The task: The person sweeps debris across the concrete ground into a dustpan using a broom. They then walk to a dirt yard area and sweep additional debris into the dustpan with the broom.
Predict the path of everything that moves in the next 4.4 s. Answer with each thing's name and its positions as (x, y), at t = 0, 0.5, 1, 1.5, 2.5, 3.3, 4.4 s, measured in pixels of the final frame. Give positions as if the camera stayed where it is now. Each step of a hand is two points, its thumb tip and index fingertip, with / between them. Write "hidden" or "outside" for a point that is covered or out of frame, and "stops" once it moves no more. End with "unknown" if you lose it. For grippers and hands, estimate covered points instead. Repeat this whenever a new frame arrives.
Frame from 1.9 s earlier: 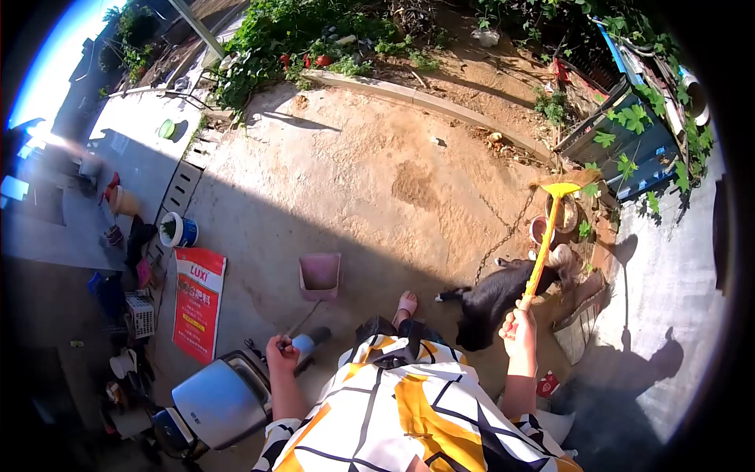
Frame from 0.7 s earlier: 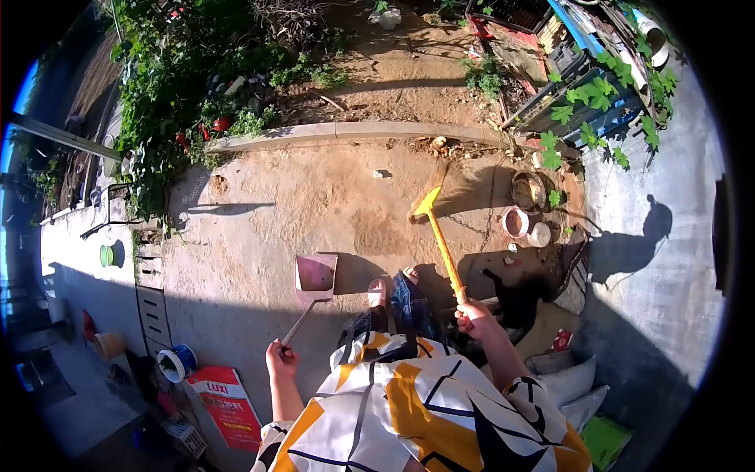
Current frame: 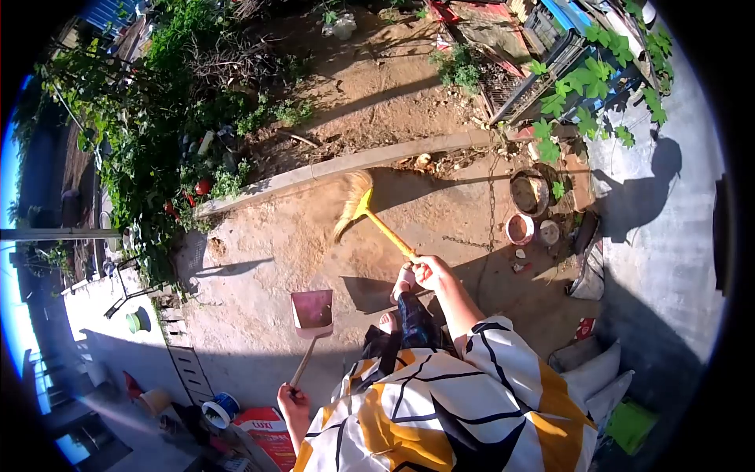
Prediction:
yellow-handled straw broom: (367, 211) (402, 198) (426, 189) (419, 205) (487, 225) (516, 200) (498, 178)
pink long-handled dustpan: (313, 313) (333, 253) (352, 192) (367, 180) (414, 183) (440, 175) (438, 167)
left hand: (288, 386)/(290, 388) (280, 330)/(281, 333) (281, 244)/(280, 245) (293, 202)/(292, 203) (340, 183)/(338, 184) (369, 176)/(369, 175) (370, 175)/(370, 174)
right hand: (416, 259)/(415, 261) (463, 286)/(460, 283) (458, 272)/(456, 272) (411, 293)/(411, 288) (450, 275)/(449, 277) (481, 253)/(479, 253) (455, 255)/(462, 254)

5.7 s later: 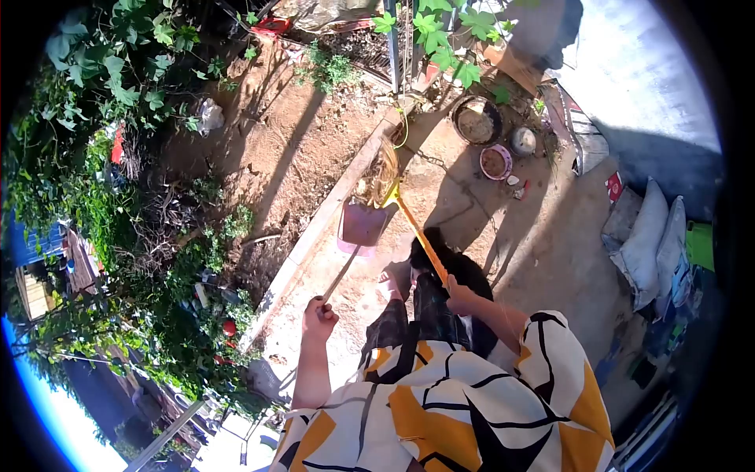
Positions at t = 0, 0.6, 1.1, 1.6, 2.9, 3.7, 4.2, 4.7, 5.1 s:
yellow-handled straw broom: (396, 197) (446, 159) (385, 200) (424, 189) (390, 245) (385, 220) (396, 192) (379, 208) (388, 182)
pink long-handled dustpan: (361, 227) (354, 228) (352, 229) (350, 234) (340, 244) (340, 251) (339, 257) stops
left hand: (322, 301)/(321, 299) (319, 308)/(320, 309) (313, 305)/(314, 305) (312, 309)/(313, 310) (323, 311)/(324, 312) (325, 311)/(327, 312) (328, 327)/(329, 328) (326, 326)/(328, 326) (333, 333)/(335, 333)
right hand: (453, 301)/(454, 278) (456, 281)/(459, 262) (451, 302)/(450, 279) (466, 320)/(471, 295) (474, 332)/(472, 304) (464, 301)/(459, 276) (460, 302)/(460, 286) (470, 281)/(464, 260) (459, 272)/(455, 255)

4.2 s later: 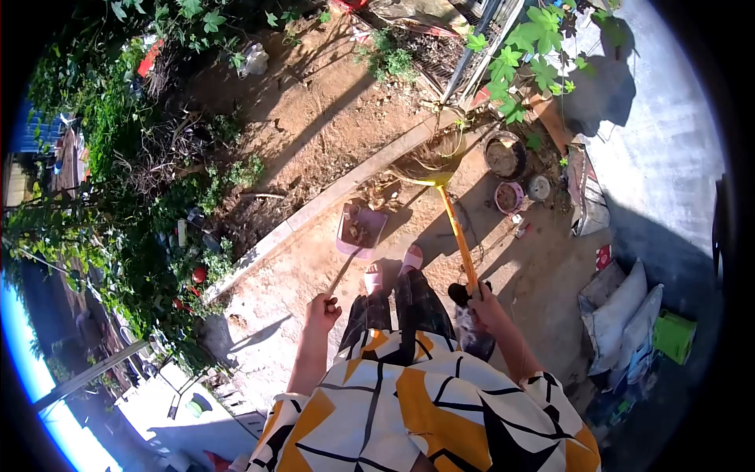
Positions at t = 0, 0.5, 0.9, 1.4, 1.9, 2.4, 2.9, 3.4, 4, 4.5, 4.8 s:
yellow-handled straw broom: (441, 185) (415, 196) (434, 175) (417, 216) (377, 229) (369, 253) (392, 264) (389, 263) (354, 274) (364, 264) (337, 283)
pink long-handled dustpan: (361, 229) (360, 232) (357, 232) (346, 250) (335, 257) (327, 265) (330, 280) (328, 286) (297, 301) (296, 289) (286, 294)
left hand: (328, 295)/(329, 296) (326, 294)/(327, 295) (330, 303)/(331, 304) (324, 322)/(326, 323) (309, 317)/(310, 319) (305, 331)/(305, 332) (305, 340)/(305, 340) (302, 348)/(302, 349) (272, 353)/(271, 355) (251, 336)/(250, 339) (243, 330)/(243, 333)
right hand: (469, 302)/(471, 288) (479, 287)/(477, 267) (474, 275)/(472, 260) (495, 300)/(489, 280) (438, 304)/(435, 292) (451, 346)/(448, 329) (426, 337)/(426, 331) (441, 348)/(439, 338) (409, 341)/(408, 337) (397, 332)/(398, 329) (387, 363)/(386, 355)

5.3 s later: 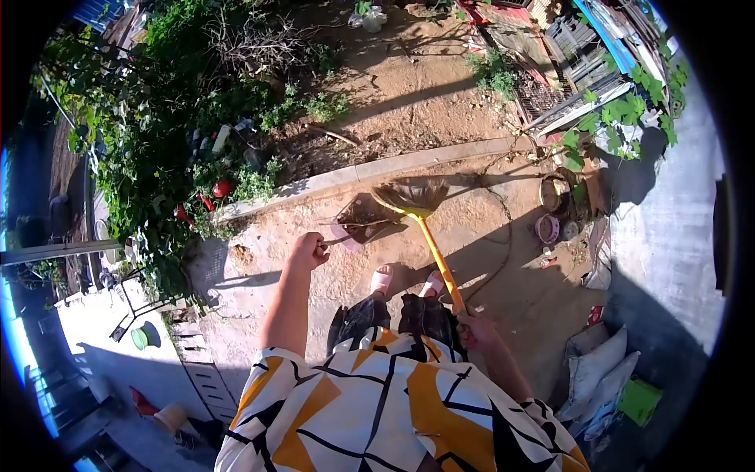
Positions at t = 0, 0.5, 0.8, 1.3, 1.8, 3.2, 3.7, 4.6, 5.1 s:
yellow-handled straw broom: (420, 218) (419, 220) (411, 227) (465, 229) (428, 245) (413, 249) (415, 247) (509, 328) (504, 336)
pink long-handled dustpan: (361, 221) (358, 221) (365, 223) (370, 227) (374, 229) (364, 235) (368, 239) (412, 247) (466, 258)
left hand: (320, 237)/(320, 239) (325, 243)/(325, 245) (325, 246)/(325, 247) (310, 256)/(309, 258) (313, 251)/(312, 254) (298, 261)/(296, 264) (297, 262)/(296, 266) (307, 298)/(307, 300) (317, 340)/(326, 341)
right hand: (459, 316)/(457, 311) (454, 321)/(452, 315) (430, 303)/(430, 300) (463, 315)/(463, 307) (441, 329)/(444, 321) (459, 356)/(458, 338) (428, 322)/(430, 310) (463, 381)/(463, 376) (462, 396)/(461, 392)

